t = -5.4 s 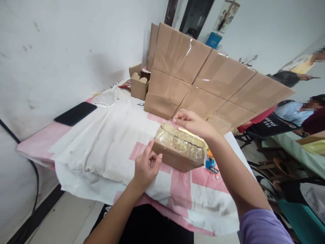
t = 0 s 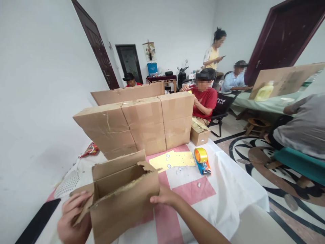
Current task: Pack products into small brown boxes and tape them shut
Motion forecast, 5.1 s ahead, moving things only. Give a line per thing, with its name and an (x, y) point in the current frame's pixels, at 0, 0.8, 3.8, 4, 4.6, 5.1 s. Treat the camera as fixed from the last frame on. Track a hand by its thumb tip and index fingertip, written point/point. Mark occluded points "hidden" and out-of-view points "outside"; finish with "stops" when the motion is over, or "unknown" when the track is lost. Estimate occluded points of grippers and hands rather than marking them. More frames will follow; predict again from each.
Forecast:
small brown cardboard box: (123, 197) (156, 177) (154, 176) (154, 176) (158, 176) (161, 177)
red snack bag: (90, 150) (90, 150) (119, 150) (154, 176) (158, 180) hidden
left hand: (90, 202)/(80, 212) (131, 192)/(135, 190) (97, 173)/(97, 164) (141, 176)/(145, 174) (135, 208)/(129, 174) (142, 187)/(137, 175)
right hand: (150, 203)/(145, 179) (175, 169)/(173, 158) unknown

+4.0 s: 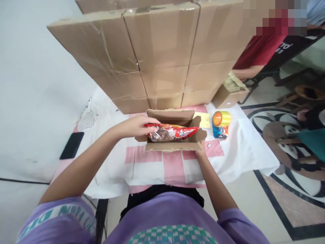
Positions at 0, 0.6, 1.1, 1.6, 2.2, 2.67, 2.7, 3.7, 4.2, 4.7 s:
blue and orange tape dispenser: (221, 125) (221, 125) (221, 125) (221, 125) (220, 127) (221, 140) (221, 141) (239, 139) (224, 181) (229, 139)
left hand: (156, 130)/(160, 129) (149, 156)/(142, 125) (155, 139)/(150, 127) (169, 144)/(170, 128) (173, 142)/(173, 125) (203, 157)/(202, 145) (207, 160)/(207, 148) (219, 172)/(215, 177) (205, 196)/(203, 202) (152, 156)/(151, 152)
right hand: (193, 132)/(192, 130) (199, 133)/(199, 123) (201, 120)/(194, 118) (213, 120)/(217, 113) (221, 124)/(219, 124) (242, 135)/(223, 134) (243, 136)/(222, 135) (286, 136)/(255, 142) (260, 175)/(241, 173) (252, 133)/(235, 134)

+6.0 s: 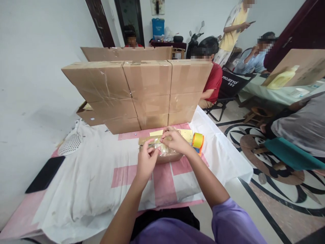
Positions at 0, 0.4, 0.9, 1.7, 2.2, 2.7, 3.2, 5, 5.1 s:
small brown cardboard box: (162, 149) (162, 149) (162, 149) (161, 149) (162, 149) (160, 153) (167, 146) (202, 111) (202, 111)
small brown cardboard box: (89, 114) (89, 114) (89, 114) (89, 114) (89, 114) (89, 114) (89, 114) (70, 104) (56, 103)
left hand: (159, 147)/(155, 140) (158, 147)/(153, 141) (156, 147)/(158, 141) (162, 157)/(160, 155) (162, 158)/(162, 155) (154, 163)/(156, 156) (148, 161)/(147, 162) (83, 106)/(80, 107) (68, 108)/(67, 109)
right hand: (160, 140)/(161, 142) (158, 139)/(159, 141) (160, 139)/(161, 140) (159, 140)/(169, 134) (182, 139)/(176, 135) (172, 172)/(184, 145) (177, 165)/(190, 142) (135, 163)/(131, 165) (128, 154)/(123, 155)

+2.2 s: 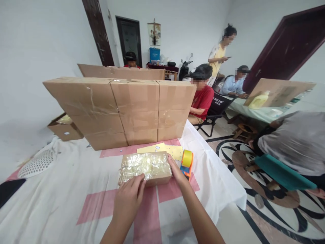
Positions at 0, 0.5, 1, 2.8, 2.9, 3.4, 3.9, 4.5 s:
small brown cardboard box: (145, 169) (143, 174) (151, 165) (189, 127) stops
small brown cardboard box: (66, 127) (66, 127) (66, 127) (50, 117) (32, 117) (11, 187) (123, 181) (131, 183)
left hand: (144, 181)/(145, 177) (135, 187)/(138, 178) (129, 183)/(129, 185) (64, 119)/(61, 120) (44, 121)/(43, 122) (4, 229)/(13, 225) (103, 197)/(112, 184) (106, 210)/(122, 192)
right hand: (169, 156)/(163, 152) (156, 198)/(171, 163) (161, 188)/(177, 160) (112, 187)/(107, 190) (105, 176)/(98, 178) (77, 189)/(92, 149) (146, 193)/(157, 161) (144, 174)/(156, 147)

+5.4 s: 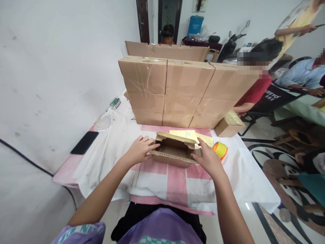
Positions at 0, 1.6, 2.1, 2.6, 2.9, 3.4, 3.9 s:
small brown cardboard box: (173, 149) (173, 142) (173, 142) (173, 142) (173, 142) (169, 145) (167, 144)
green and white drink carton: (115, 103) (115, 103) (115, 100) (113, 111) (144, 120) (168, 143) (166, 141)
left hand: (152, 154)/(159, 146) (119, 121)/(117, 119) (116, 100)/(114, 102) (110, 113)/(115, 112) (129, 114)/(133, 114) (160, 152)/(155, 136) (160, 157)/(160, 152)
right hand: (192, 154)/(196, 139) (191, 158)/(188, 161) unknown

